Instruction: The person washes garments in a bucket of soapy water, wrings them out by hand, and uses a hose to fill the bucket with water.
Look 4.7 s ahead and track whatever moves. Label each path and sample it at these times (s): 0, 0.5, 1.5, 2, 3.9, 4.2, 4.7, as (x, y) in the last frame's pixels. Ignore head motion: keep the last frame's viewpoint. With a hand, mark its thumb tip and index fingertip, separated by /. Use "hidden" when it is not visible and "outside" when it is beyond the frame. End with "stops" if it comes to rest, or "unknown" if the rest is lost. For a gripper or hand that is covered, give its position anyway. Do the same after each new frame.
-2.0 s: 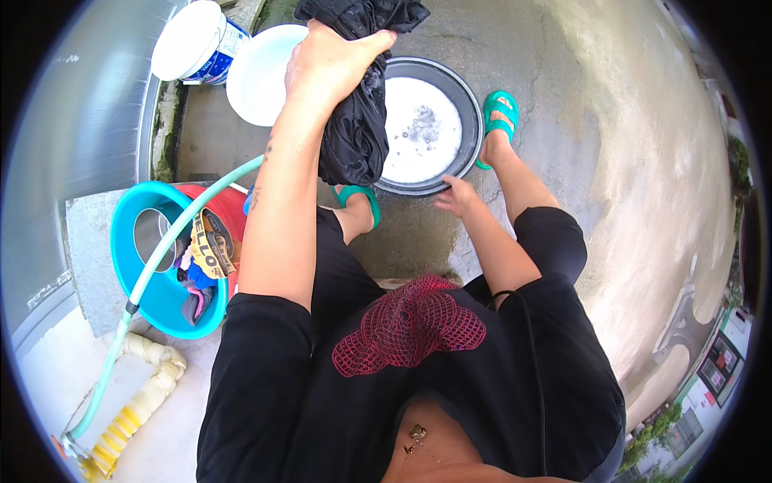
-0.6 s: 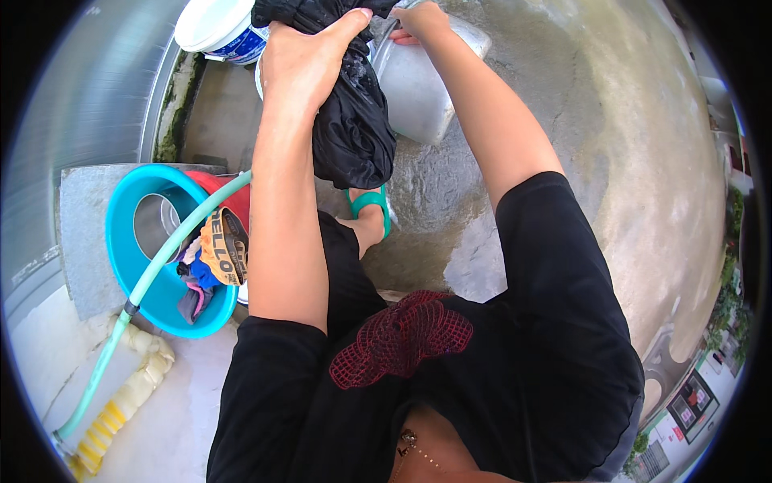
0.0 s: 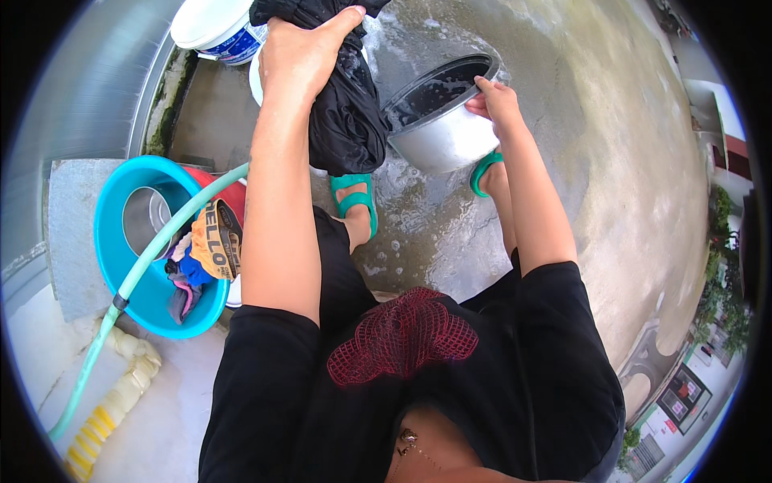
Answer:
black garment: (346, 97) (382, 105) (435, 155) stops
round metal basin: (442, 115) (450, 119) (437, 139) stops
pale green hose: (181, 217) (181, 217) (210, 192) (441, 140) (281, 215) (282, 214) (351, 194)
orange underwear with lettered waistband: (217, 240) (217, 240) (217, 240) (217, 240) (218, 245) (192, 235) (492, 185)
left hand: (353, 9)/(307, 14) (410, 19)/(368, 3) (329, 140)/(318, 134) (455, 158)/(433, 148) (196, 254)/(201, 210) (156, 213)/(157, 210) outside
right hand: (473, 76)/(473, 89) (496, 138)/(495, 139) (498, 130)/(487, 122) (513, 86)/(495, 90) (500, 133)/(498, 138) (499, 138)/(497, 141) (496, 150)/(490, 137)

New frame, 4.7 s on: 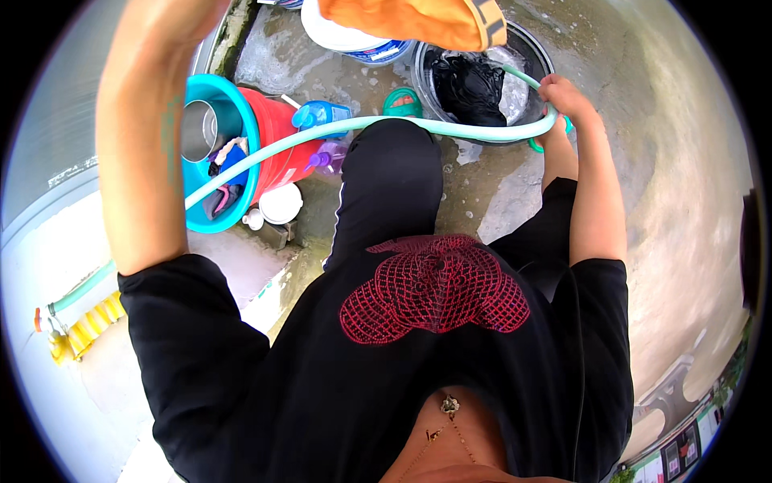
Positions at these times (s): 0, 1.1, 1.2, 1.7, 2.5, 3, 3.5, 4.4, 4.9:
black garment: (467, 87) (467, 87) (467, 87) (467, 87) (467, 87) (472, 66) (509, 53) (509, 69) (494, 70)
pale green hose: (386, 120) (440, 173) (435, 178) (441, 173) (454, 171) (465, 174) (452, 164) (453, 166) (459, 167)
orange underwear with lettered waistband: (416, 21) (458, 91) (458, 88) (462, 91) (458, 88) (439, 80) (482, 61) (454, 94) (452, 106)
right hand: (540, 93)/(536, 81) (502, 133)/(487, 128) (495, 141)/(482, 136) (513, 121)/(506, 111) (559, 126)/(553, 110) (530, 122)/(516, 104) (549, 119)/(548, 107) (532, 119)/(528, 100) (538, 121)/(535, 107)

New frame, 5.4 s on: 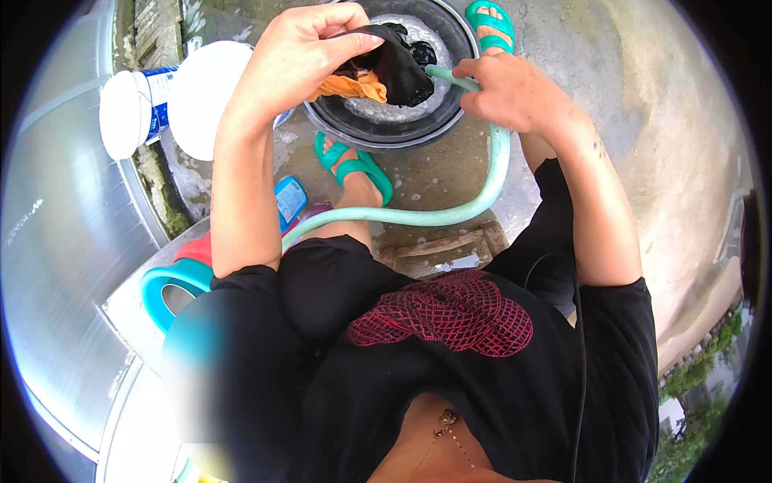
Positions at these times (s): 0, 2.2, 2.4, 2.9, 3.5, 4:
black garment: (392, 60) (370, 56) stops
pale green hose: (404, 217) (421, 210) (411, 214) stops
orange underwear with lettered waistband: (352, 88) (400, 75) (384, 76) (368, 69) (368, 73) (356, 64)
left hand: (371, 41)/(367, 30) (380, 93)/(374, 82) (382, 70)/(377, 70) (378, 94)/(358, 71) (343, 49)/(368, 55) (368, 47)/(371, 49)
right hand: (476, 99)/(465, 75) (458, 111)/(446, 87) (459, 116)/(442, 87) (448, 111)/(430, 83) stops

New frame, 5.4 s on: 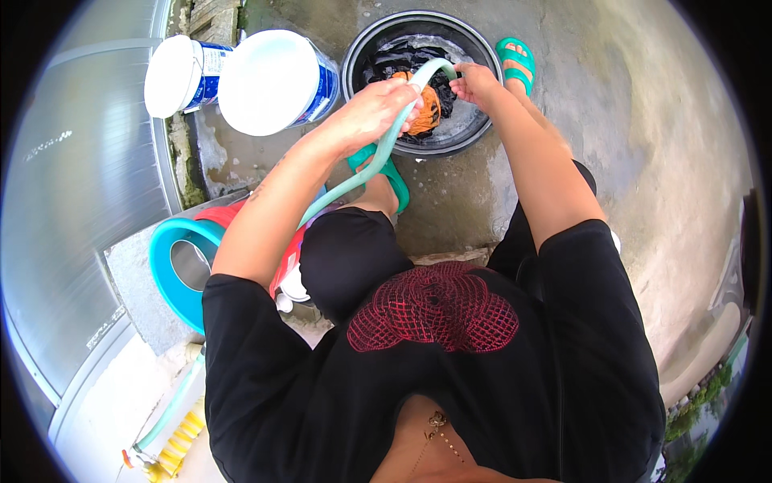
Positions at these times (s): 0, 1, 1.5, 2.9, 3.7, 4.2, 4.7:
black garment: (408, 65) (408, 65) (408, 65) (408, 65) (408, 65) (417, 88) (420, 108)
pale green hose: (374, 167) (350, 175) (309, 226) (323, 226) (308, 140) stops
orange underwear with lettered waistband: (421, 109) (421, 109) (421, 109) (421, 109) (420, 109) (442, 51) (412, 61)
left hand: (420, 89)/(420, 108) (376, 82)/(380, 96) (109, 248)/(100, 245) (297, 169)/(287, 154) (378, 92)/(379, 81) (440, 128)/(440, 117) (407, 115)/(402, 97)
right hand: (457, 65)/(450, 71) (429, 55)/(416, 77) (429, 81)/(434, 87) (312, 57)/(302, 21) (424, 122)/(428, 103) (440, 33)/(439, 38) (428, 92)/(417, 83)

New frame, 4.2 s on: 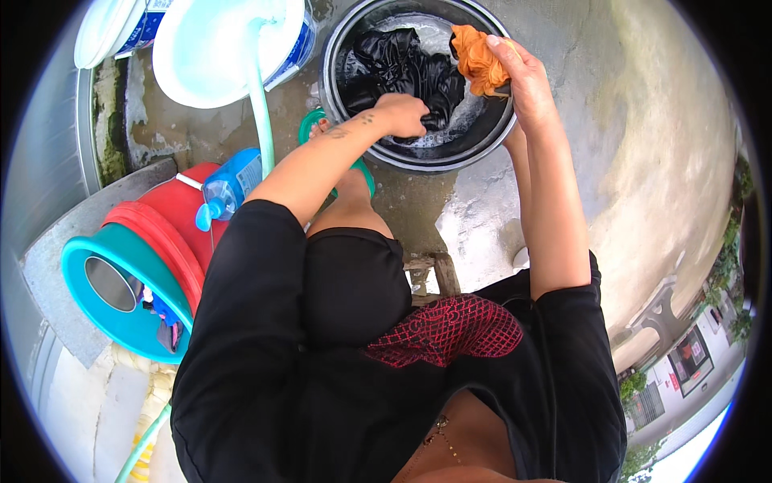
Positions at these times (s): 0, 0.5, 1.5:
black garment: (405, 75) (398, 96) (408, 113)
orange underwear with lettered waistband: (479, 60) (409, 40) (397, 73)
left hand: (421, 131)/(422, 115) (383, 102)/(383, 79) (400, 46)/(411, 52)
right hand: (489, 40)/(479, 41) (414, 81)/(405, 67) (398, 32)/(409, 45)

